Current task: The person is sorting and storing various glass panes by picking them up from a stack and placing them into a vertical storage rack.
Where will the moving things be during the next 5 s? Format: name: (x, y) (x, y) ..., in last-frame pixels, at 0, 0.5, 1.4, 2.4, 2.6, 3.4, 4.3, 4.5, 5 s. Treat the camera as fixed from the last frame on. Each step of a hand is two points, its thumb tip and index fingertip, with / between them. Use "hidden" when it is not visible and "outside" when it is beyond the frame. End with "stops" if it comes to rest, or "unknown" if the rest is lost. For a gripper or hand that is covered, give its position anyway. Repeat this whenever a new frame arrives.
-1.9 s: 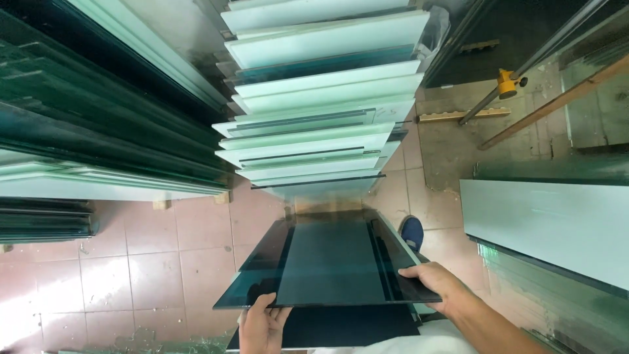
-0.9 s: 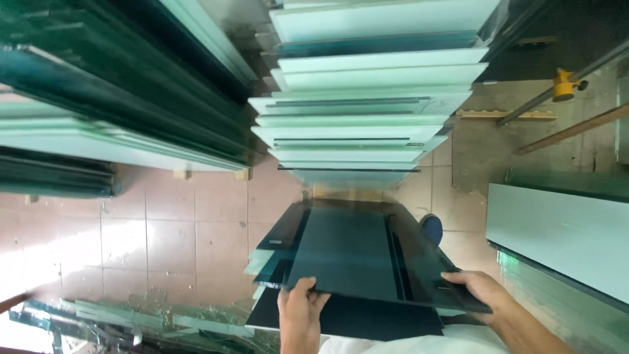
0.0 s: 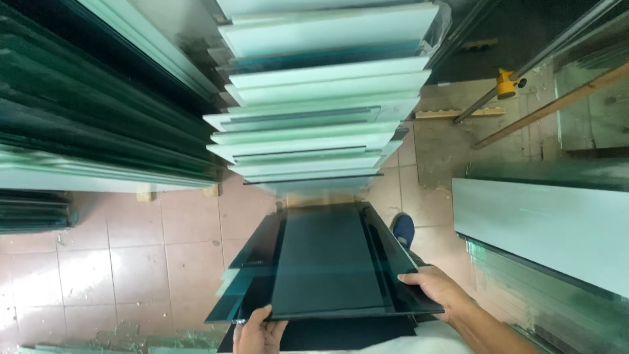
large smoky tinted glass pane: (324, 264) (324, 258) (319, 209) (320, 175) stops
blue-gray tinted glass pane: hidden hidden (321, 246) (318, 226) (318, 222) (319, 196) hidden hidden hidden
left hand: (266, 299)/(260, 303) (261, 297)/(255, 296) (238, 243)/(242, 239) (290, 234)/(281, 247) (291, 236)/(289, 237) (292, 235)/(290, 231) (312, 238)/(299, 252) (302, 234)/(291, 252) (293, 226)/(288, 223)
right hand: (400, 276)/(404, 279) (394, 269)/(397, 277) (427, 210)/(405, 220) (380, 240)/(386, 244) (382, 234)/(383, 232) (409, 255)/(409, 249) (385, 247)/(402, 244) (385, 233)/(393, 238) (389, 221)/(382, 219)

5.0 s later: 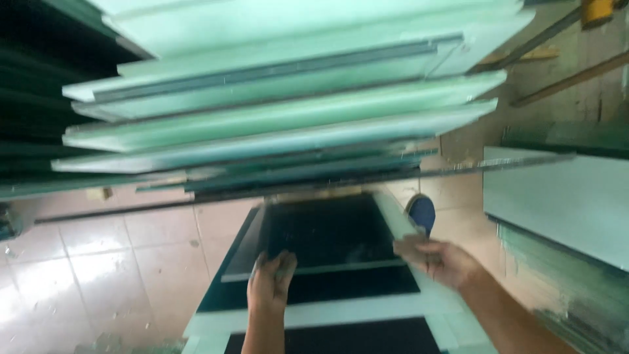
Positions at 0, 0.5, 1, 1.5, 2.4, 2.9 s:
small clear glass pane: (316, 236) (322, 225) (316, 201) hidden hidden hidden
dark teal glass pane: (313, 256) (313, 256) (313, 264) (305, 242) (320, 236) (310, 199)
wide white frosted glass pane: (319, 312) (319, 312) (319, 312) (319, 312) (319, 312) (329, 272)
left hand: (277, 252)/(270, 244) (261, 251)/(262, 247) (310, 304)/(293, 266) (281, 283)/(279, 259) (267, 266)/(279, 245) (303, 330)/(290, 289)
right hand: (419, 237)/(406, 230) (441, 218)/(409, 220) (395, 298)/(389, 259) (402, 248)/(404, 240) (410, 235)/(411, 231) (432, 269)/(450, 279)

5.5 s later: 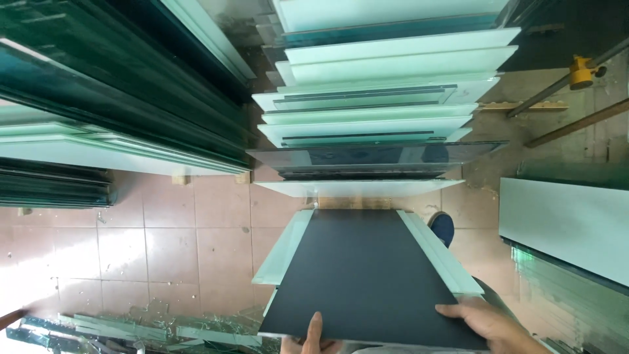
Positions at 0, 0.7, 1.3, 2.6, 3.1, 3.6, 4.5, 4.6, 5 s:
gray-backed mirror pane: (362, 275) (366, 257) (365, 223) (366, 174) (365, 240) (360, 246) (374, 173) (368, 174) (368, 174)
bunch of pale green frosted panes: (285, 251) (285, 251) (285, 251) (285, 251) (285, 251) (320, 253) (369, 256) (368, 256) (363, 253)
left hand: (320, 307)/(312, 321) (317, 298)/(302, 298) (317, 231)/(324, 232) (347, 155)/(302, 177) (336, 254)/(334, 251) (327, 273)/(328, 278) (339, 157)/(309, 176) (325, 179)/(318, 179) (340, 281)/(306, 289)
right hand: (438, 303)/(443, 308) (438, 281)/(437, 287) (488, 251)/(480, 257) (480, 186)/(449, 204) (436, 223)/(422, 246) (432, 256)/(431, 262) (461, 299)/(464, 311) (455, 297)/(463, 307) (446, 292)/(456, 292)

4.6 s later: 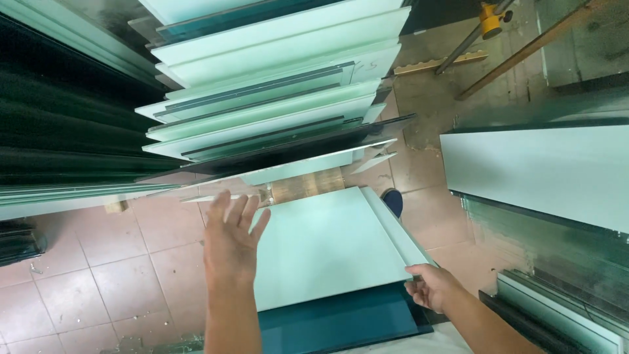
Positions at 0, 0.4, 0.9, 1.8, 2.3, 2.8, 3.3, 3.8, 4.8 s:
bunch of pale green frosted panes: (322, 246) (311, 240) (302, 237) (301, 221) (296, 223) (305, 222) (301, 219) (306, 217) (290, 183)
left hand: (225, 196)/(229, 191) (287, 287)/(256, 302) (268, 265)/(254, 295) (266, 255)/(260, 253) (265, 264)/(255, 257) (276, 263)/(270, 261) (268, 259)/(263, 264) (265, 256)/(266, 252) (293, 251)/(289, 258)
right hand: (406, 268)/(416, 275) (398, 265)/(407, 262) (394, 251)/(404, 253) (376, 237)/(382, 232) (373, 238)/(382, 232) (385, 235)/(393, 228) (379, 238)/(385, 230) (375, 234)/(378, 226) (396, 249)/(393, 250)

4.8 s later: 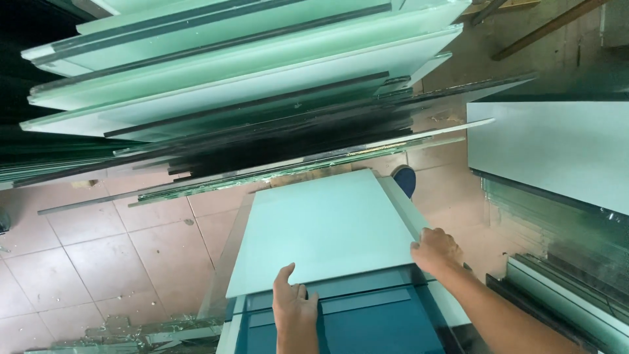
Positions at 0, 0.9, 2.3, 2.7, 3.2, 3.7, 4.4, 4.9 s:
pale green frosted glass pane: (322, 231) (301, 233) (297, 192) (283, 184) stops
wide clear glass pane: (324, 287) (324, 287) (324, 287) (310, 244) (304, 222) (312, 219) (312, 198) (311, 166)
left hand: (290, 261)/(284, 264) (273, 246)/(272, 251) (254, 232)/(249, 222) (315, 287)/(289, 258) (250, 262)/(218, 258) (255, 252)/(248, 250) (225, 251)/(222, 240) outside/(201, 353)
right hand: (417, 248)/(411, 247) (394, 233)/(395, 230) (420, 202)/(417, 205) (404, 244)/(417, 253) (409, 212)/(421, 221) (408, 214)/(413, 226) (452, 191)/(436, 192) (408, 284)/(434, 283)

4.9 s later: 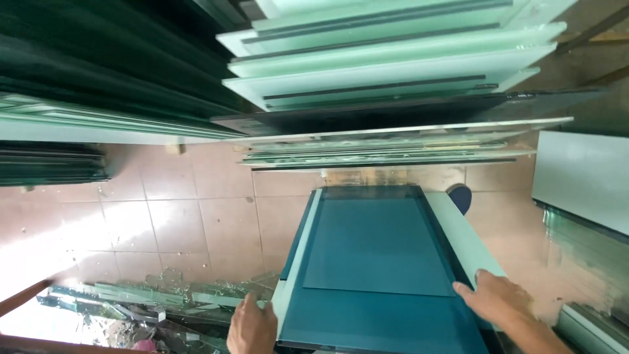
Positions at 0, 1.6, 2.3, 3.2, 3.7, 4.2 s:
blue tinted glass panes: (375, 264) (357, 251) (375, 236) (382, 165) stops
left hand: (271, 303)/(264, 296) (303, 267)/(285, 274) (317, 255)/(303, 276) (286, 251)/(271, 253) (312, 290)/(297, 295) (305, 277)/(293, 289)
right hand: (455, 281)/(481, 288) (441, 259)/(476, 263) (448, 260)/(463, 270) (497, 230)/(496, 239) (450, 296)/(472, 301) (452, 276)/(473, 280)

